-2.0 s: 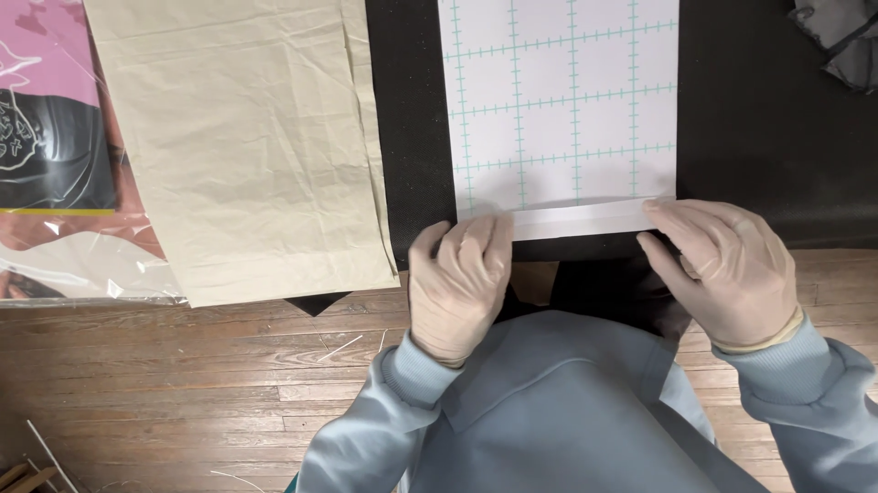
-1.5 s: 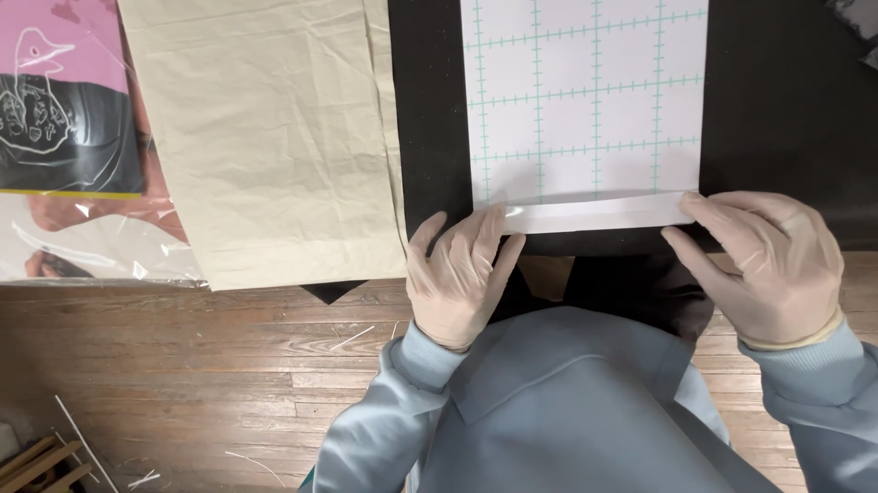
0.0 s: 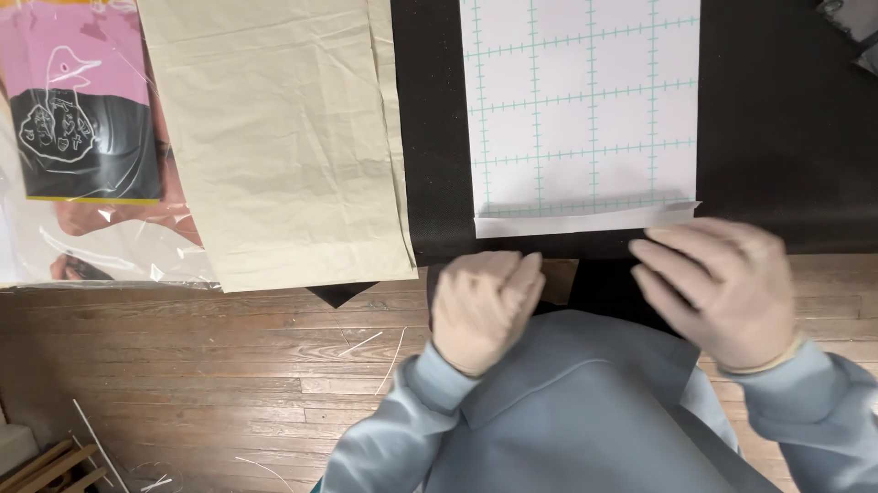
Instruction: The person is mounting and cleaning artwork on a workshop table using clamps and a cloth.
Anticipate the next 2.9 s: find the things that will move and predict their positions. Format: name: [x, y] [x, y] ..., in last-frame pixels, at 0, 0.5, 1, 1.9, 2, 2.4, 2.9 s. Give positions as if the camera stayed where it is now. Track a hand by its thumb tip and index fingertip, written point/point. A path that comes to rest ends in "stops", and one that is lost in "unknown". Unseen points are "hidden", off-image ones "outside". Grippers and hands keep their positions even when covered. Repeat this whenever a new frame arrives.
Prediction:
left hand: [523, 276]/[525, 247] [563, 268]/[553, 212] [555, 261]/[541, 210] [479, 247]/[459, 228] [465, 257]/[451, 240] [445, 236]/[418, 177] [493, 106]/[461, 67]
right hand: [644, 267]/[641, 243] [581, 267]/[571, 216] [588, 261]/[579, 217] [800, 232]/[795, 222] [805, 245]/[812, 217] [813, 226]/[823, 169] [711, 132]/[732, 54]

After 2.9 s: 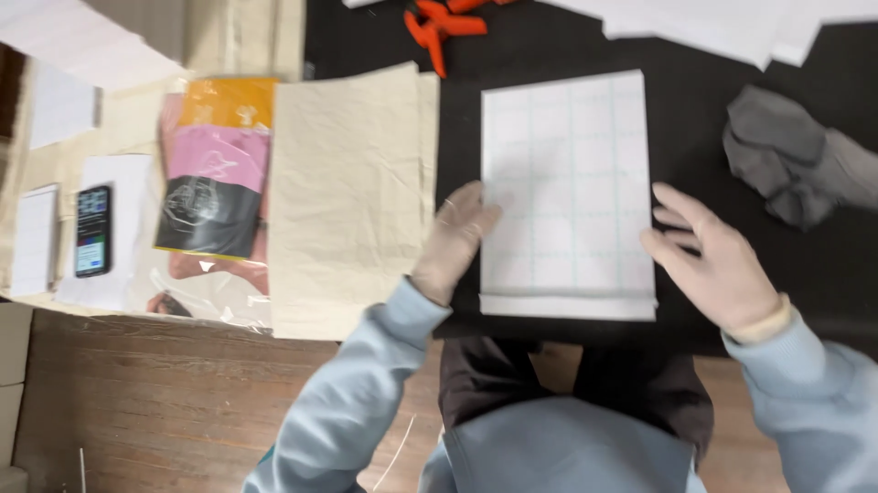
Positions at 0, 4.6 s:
white sheet with green grid backing: [567, 196] [743, 162]
left hand: [493, 207]/[479, 183] [609, 191]/[609, 167]
right hand: [645, 239]/[662, 190] [785, 107]/[759, 23]

